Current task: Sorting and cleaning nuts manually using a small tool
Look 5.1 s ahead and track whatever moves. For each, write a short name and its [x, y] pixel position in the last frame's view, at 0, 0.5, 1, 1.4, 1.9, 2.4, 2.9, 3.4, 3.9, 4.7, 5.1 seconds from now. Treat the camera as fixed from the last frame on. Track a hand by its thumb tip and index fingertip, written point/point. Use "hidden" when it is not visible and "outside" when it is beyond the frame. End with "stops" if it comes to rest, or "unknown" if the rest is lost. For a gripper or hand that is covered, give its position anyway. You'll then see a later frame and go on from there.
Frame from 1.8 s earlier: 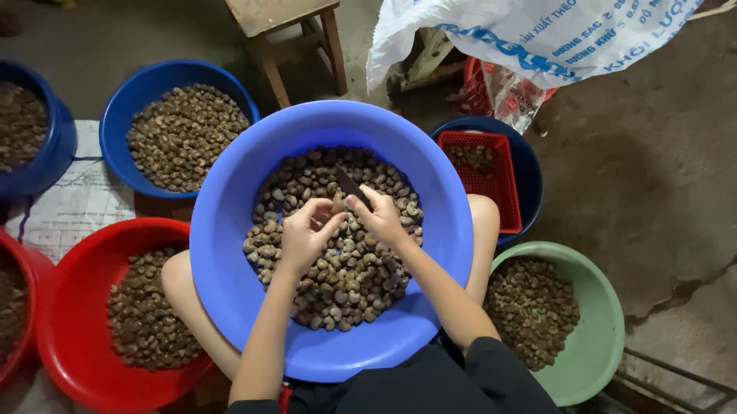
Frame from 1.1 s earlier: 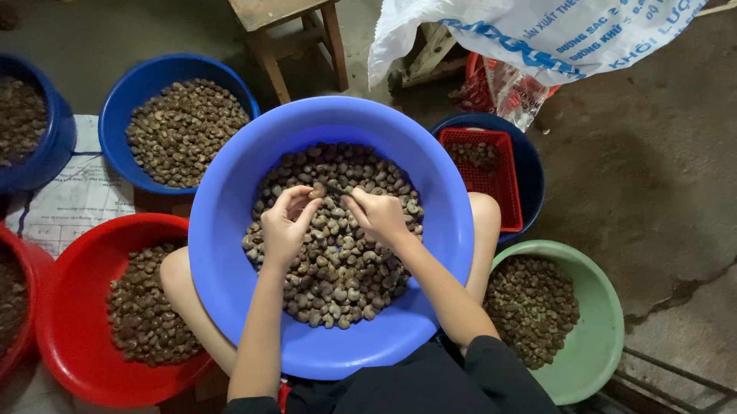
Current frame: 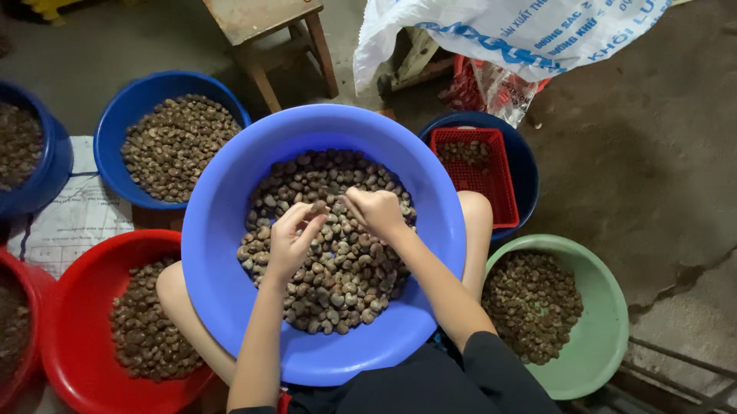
small dark-bladed knife: [339, 197] [333, 208] [346, 192] [491, 162] outside hidden hidden hidden hidden hidden hidden
left hand: [324, 216]/[326, 211] [313, 211]/[313, 199] [325, 213]/[326, 203] [357, 225]/[353, 208] [345, 228]/[338, 210] [343, 233]/[336, 219] stops
right hand: [345, 196]/[358, 207] [338, 209]/[348, 210] [334, 199]/[339, 204] [461, 173]/[471, 169] outside outside outside outside outside outside unknown

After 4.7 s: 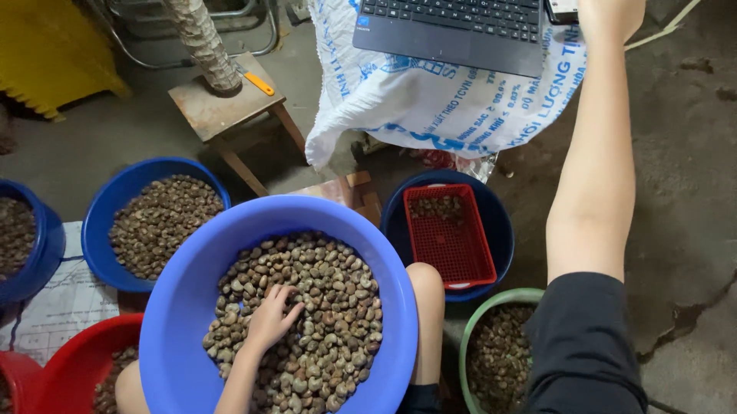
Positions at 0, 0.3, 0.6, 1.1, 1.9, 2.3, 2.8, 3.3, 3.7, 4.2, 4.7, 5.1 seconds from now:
small dark-bladed knife: hidden hidden hidden [600, 60] [290, 279] [276, 274] [295, 278] [280, 284] [283, 292] [287, 279] [289, 284] [286, 288]
brown cashew nut: hidden hidden hidden hidden [267, 285] [259, 283] [253, 291] [272, 303] [256, 300] [276, 309] [260, 299] [276, 302]
left hand: [300, 307]/[294, 292] [301, 308]/[294, 292] [303, 314]/[296, 294] [298, 305]/[297, 299] [267, 292]/[266, 279] [257, 290]/[262, 278] [251, 298]/[254, 290] [272, 313]/[265, 298] [256, 307]/[250, 298] [270, 320]/[265, 311] [263, 308]/[260, 296] [280, 310]/[274, 297]

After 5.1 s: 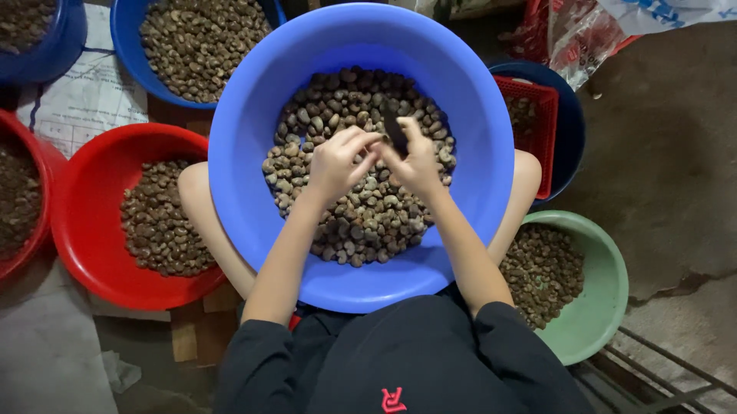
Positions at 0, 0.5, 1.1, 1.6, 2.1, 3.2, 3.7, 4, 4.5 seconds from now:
small dark-bladed knife: [395, 130] [595, 134] [392, 139] [398, 134] [386, 142] [398, 138] [407, 131] [394, 139] [392, 149]
brown cashew nut: hidden hidden [374, 147] [381, 144] [367, 134] [370, 139] [386, 148] [373, 132] [363, 133]
left hand: [378, 154]/[376, 137] [337, 169]/[337, 169] [364, 139]/[375, 138] [380, 147]/[380, 137] [370, 140]/[368, 142] [373, 150]/[369, 143] [385, 164]/[384, 138] [374, 145]/[372, 130] [361, 140]/[359, 125]
right hand: [377, 142]/[383, 130] [561, 114]/[590, 120] [368, 154]/[378, 139] [389, 144]/[388, 133] [392, 144]/[388, 140] [397, 148]/[397, 144] [390, 148]/[392, 148] [390, 147]/[390, 148] [398, 148]/[401, 146]

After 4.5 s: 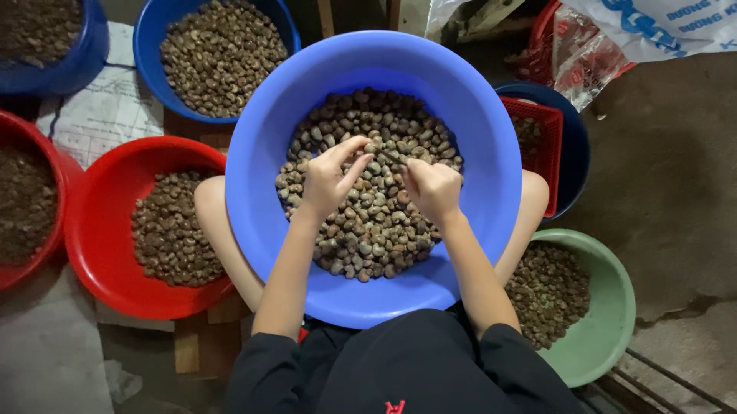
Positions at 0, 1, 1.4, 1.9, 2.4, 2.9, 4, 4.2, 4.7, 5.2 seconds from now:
small dark-bladed knife: [398, 162] [388, 158] [393, 145] [550, 144] [454, 113] [419, 129] [406, 152] [410, 137] [401, 151] [413, 141]
brown cashew nut: [372, 146] [378, 148] [381, 153] [530, 143] hidden hidden hidden hidden hidden hidden
brown cashew nut: hidden hidden hidden hidden hidden [396, 147] [390, 166] [389, 155] [375, 142] [385, 156]
left hand: [369, 153]/[369, 138] [376, 157]/[380, 158] [379, 162]/[381, 163] [394, 182]/[393, 179] [407, 182]/[406, 174] [395, 160]/[393, 141] [388, 172]/[388, 161] [387, 168]/[384, 152] [373, 153]/[371, 138] [381, 166]/[381, 152]
right hand: [404, 161]/[407, 160] [388, 165]/[389, 167] [400, 156]/[406, 160] [509, 133]/[537, 131] [440, 123]/[443, 128] [401, 147]/[405, 147] [387, 162]/[398, 168] [397, 154]/[398, 157] [400, 156]/[410, 169] [403, 150]/[408, 161]

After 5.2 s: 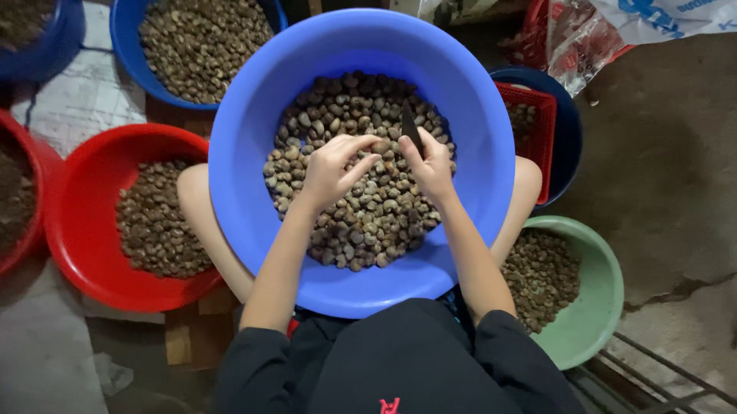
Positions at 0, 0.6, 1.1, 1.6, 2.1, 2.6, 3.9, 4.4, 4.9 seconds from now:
small dark-bladed knife: [410, 130] [381, 136] [413, 126] [571, 147] [383, 145] [398, 140] [401, 161] [401, 152] [406, 151]
brown cashew nut: [382, 145] [366, 135] [389, 147] hidden hidden hidden hidden hidden hidden
brown cashew nut: hidden hidden hidden hidden [370, 134] [373, 128] [387, 152] [382, 158] [387, 168]
left hand: [377, 156]/[378, 141] [369, 145]/[366, 133] [387, 159]/[386, 147] [350, 162]/[342, 162] [367, 137]/[370, 128] [370, 138]/[368, 124] [378, 156]/[388, 155] [380, 171]/[382, 164] [395, 181]/[393, 163]
right hand: [401, 139]/[405, 150] [387, 144]/[398, 153] [398, 140]/[401, 144] [547, 122]/[570, 124] [393, 153]/[392, 155] [403, 149]/[407, 149] [406, 161]/[405, 157] [410, 163]/[411, 161] [396, 168]/[396, 173]

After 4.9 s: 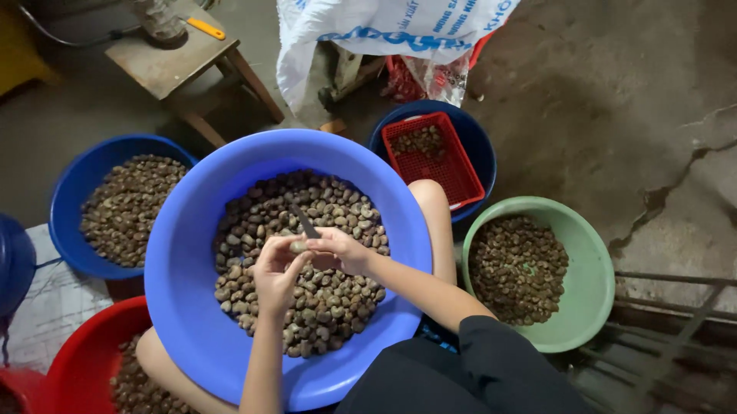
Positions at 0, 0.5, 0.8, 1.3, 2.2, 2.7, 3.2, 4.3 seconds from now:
small dark-bladed knife: [306, 224] [315, 222] [329, 220] [480, 135] hidden hidden hidden hidden
brown cashew nut: [298, 245] [299, 242] [314, 236] hidden hidden hidden hidden hidden
left hand: [311, 252]/[301, 238] [298, 246]/[301, 239] [314, 245]/[311, 238] [333, 247]/[329, 237] [319, 246]/[316, 241] [318, 248]/[316, 243] stops
right hand: [305, 241]/[307, 245] [313, 230]/[323, 234] [318, 227]/[320, 227] [460, 138]/[471, 133] outside outside outside outside

